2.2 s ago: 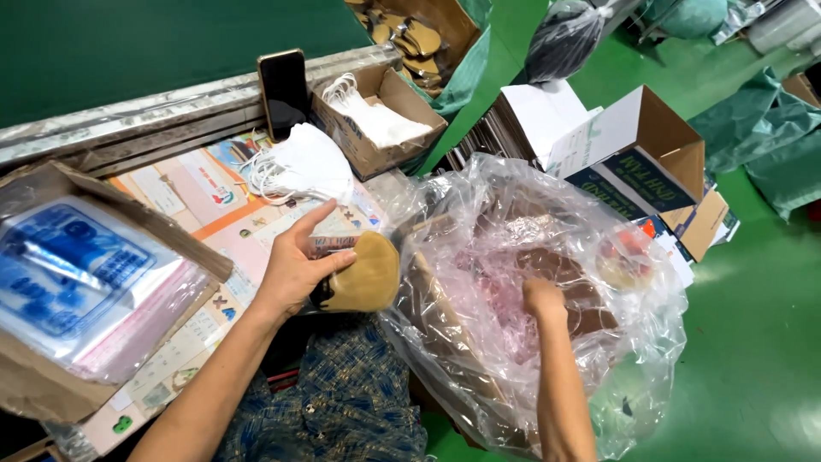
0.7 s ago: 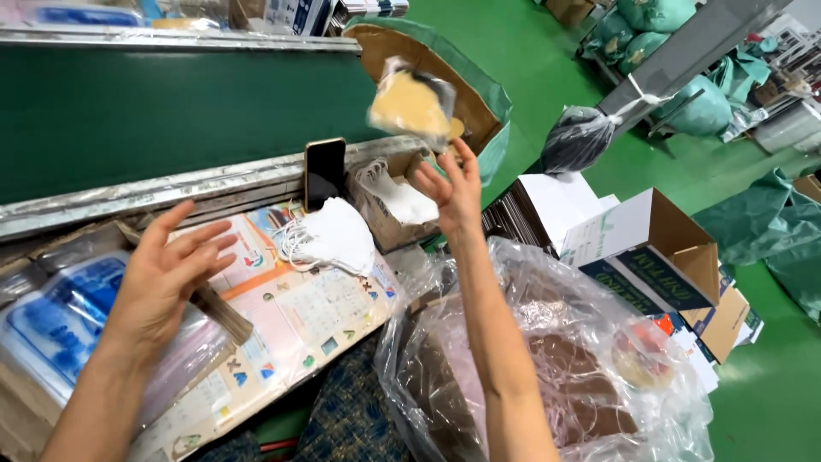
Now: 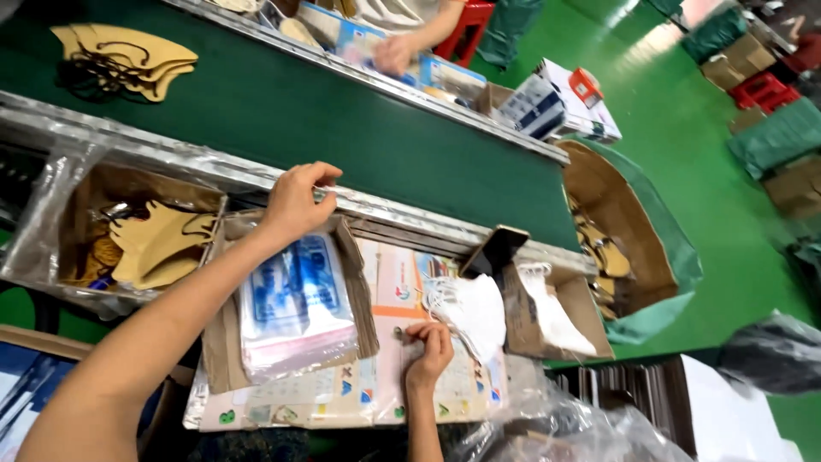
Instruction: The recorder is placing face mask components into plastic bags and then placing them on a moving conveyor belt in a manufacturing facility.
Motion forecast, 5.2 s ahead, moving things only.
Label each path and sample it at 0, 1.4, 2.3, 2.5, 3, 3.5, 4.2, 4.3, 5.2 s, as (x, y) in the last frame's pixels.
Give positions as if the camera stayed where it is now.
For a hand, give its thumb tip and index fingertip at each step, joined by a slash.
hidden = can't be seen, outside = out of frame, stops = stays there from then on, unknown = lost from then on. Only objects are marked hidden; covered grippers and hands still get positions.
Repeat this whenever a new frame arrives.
stack of tan masks with black loops: (124, 62) (124, 62) (404, 271) (433, 354) (438, 358) (417, 401) (400, 423) (394, 379) (452, 389)
left hand: (332, 192)/(336, 174) (222, 127)/(234, 51) (382, 274)/(411, 247) (397, 328)/(407, 292) (413, 394)/(413, 361) (417, 408)/(412, 337) (407, 431)/(432, 371) (373, 364)/(378, 331) (340, 308)/(337, 307)
right hand: (435, 330)/(423, 337) (428, 319)/(412, 334) (428, 282)/(486, 229) (451, 352)/(454, 305) (453, 374)/(468, 351) (415, 391)/(417, 359) (387, 402)/(397, 356) (387, 397)/(390, 371) (427, 392)/(435, 372)

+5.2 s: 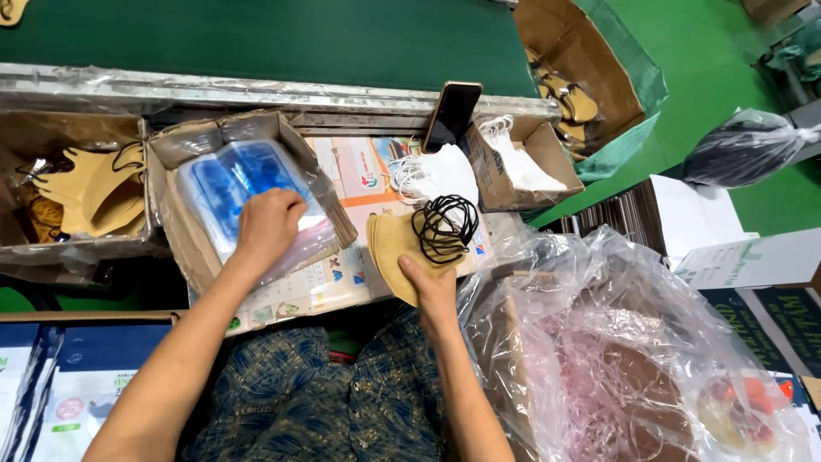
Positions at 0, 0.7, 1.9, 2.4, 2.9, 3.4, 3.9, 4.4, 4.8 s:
stack of tan masks with black loops: (417, 244) (390, 219) (410, 285) (400, 300) (429, 295) (428, 276) (453, 287) (447, 298) (425, 278)
clear plastic bag with blue print: (250, 195) (375, 234) (406, 277) (399, 291) (427, 282) (425, 268) (449, 278) (436, 290) (421, 274)
left hand: (303, 204)/(301, 204) (359, 236)/(351, 178) (410, 272)/(421, 249) (412, 274)/(423, 243) (430, 264)/(444, 211) (426, 262)/(435, 209) (451, 270)/(460, 218) (413, 244)/(437, 233) (405, 241)/(389, 230)
right hand: (401, 259)/(407, 242) (387, 240)/(393, 222) (435, 277)/(443, 260) (426, 274)/(427, 262) (448, 226)/(449, 211) (687, 298)/(686, 300) (543, 306)/(562, 275) (504, 282)/(494, 257) (471, 256)/(491, 260)

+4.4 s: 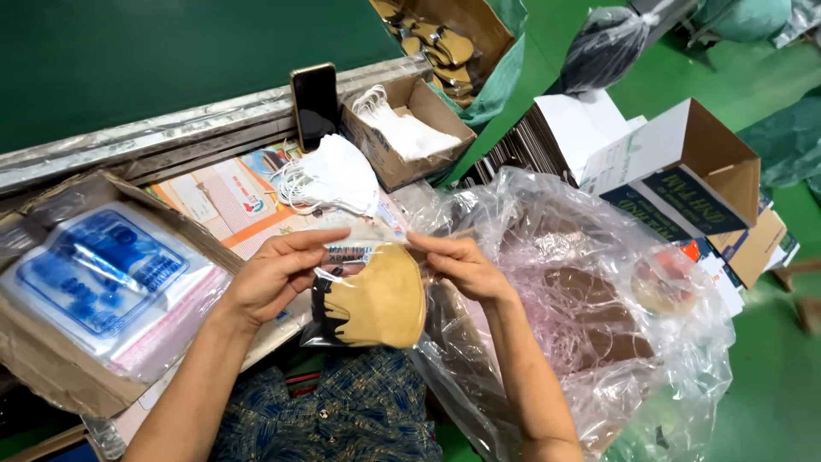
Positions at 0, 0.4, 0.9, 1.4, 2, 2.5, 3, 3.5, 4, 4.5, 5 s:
stack of tan masks with black loops: (372, 298) (346, 284) (422, 25) hidden hidden hidden hidden hidden hidden hidden hidden
clear plastic bag with blue print: (364, 290) (343, 280) (422, 25) hidden hidden hidden hidden hidden hidden hidden hidden
stack of tan masks with black loops: hidden hidden hidden outside outside outside outside (226, 295) (266, 277) (291, 314) (274, 328)
left hand: (322, 255)/(344, 235) (314, 254)/(292, 249) (165, 207)/(157, 178) (97, 181)/(108, 152) (28, 135)/outside outside (0, 94)/outside (202, 257)/(222, 228) (304, 284)/(295, 271) (321, 332)/(267, 266) (316, 312)/(279, 250)
right hand: (428, 257)/(412, 235) (389, 243)/(409, 240) (353, 153)/(351, 132) (298, 227)/(294, 234) (303, 232)/(298, 251) (304, 233)/(300, 248) (267, 194)/(264, 171) (313, 242)/(299, 219) (322, 259)/(326, 236) (325, 292)/(317, 272) (311, 293)/(307, 248)

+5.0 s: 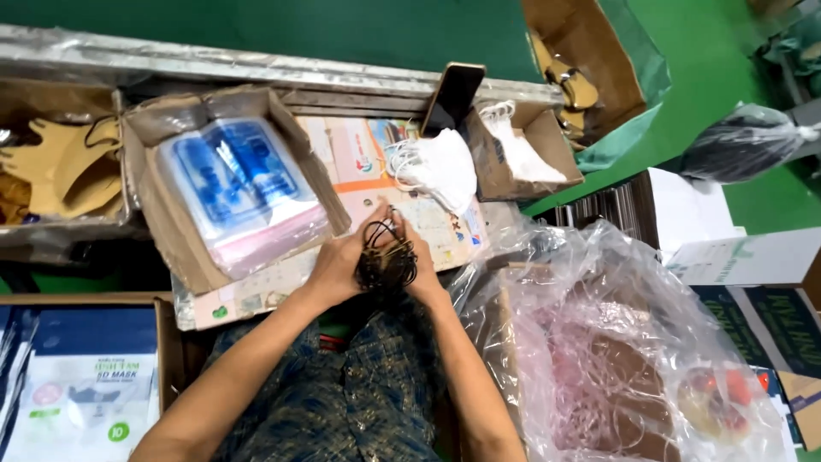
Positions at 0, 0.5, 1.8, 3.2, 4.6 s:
stack of tan masks with black loops: (385, 261) (363, 234) (423, 275) (460, 280) (468, 294)
clear plastic bag with blue print: hidden hidden (404, 269) (421, 263) (432, 291)
left hand: (389, 270)/(384, 202) (322, 218)/(321, 201) (399, 264)/(417, 230) (420, 254)/(431, 205) (419, 252)/(443, 240)
right hand: (382, 254)/(395, 212) (367, 258)/(371, 235) (434, 254)/(432, 236) (474, 225)/(478, 213) (496, 286)/(483, 262)

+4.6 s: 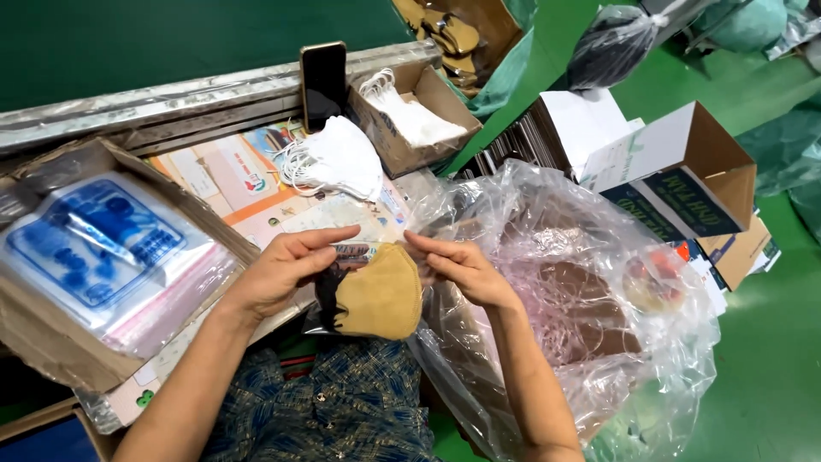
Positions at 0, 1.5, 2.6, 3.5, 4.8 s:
stack of tan masks with black loops: hidden outside outside outside (311, 264)
left hand: (334, 254)/(358, 232) (104, 159)/(110, 122) (37, 116)/(39, 93) outside (325, 302)/(308, 246)
right hand: (428, 259)/(409, 238) (283, 197)/(279, 204) (288, 210)/(285, 229) (284, 209)/(283, 226) (356, 236)/(365, 211)

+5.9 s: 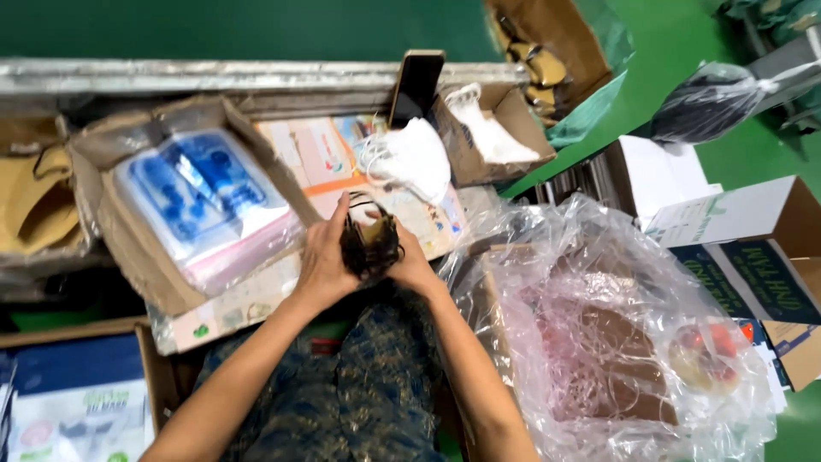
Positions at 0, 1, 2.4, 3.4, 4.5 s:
stack of tan masks with black loops: (369, 241) (380, 220) (409, 222) (394, 281) (389, 299)
clear plastic bag with blue print: hidden (204, 190) (384, 231) (385, 271) (383, 280)
left hand: (374, 266)/(341, 194) (249, 212)/(245, 209) (376, 245)/(383, 188) (382, 273)/(389, 252) (390, 275)/(404, 256)
right hand: (377, 258)/(377, 222) (372, 242)/(373, 232) (413, 237)/(424, 222) (407, 267)/(412, 249) (403, 271)/(407, 256)

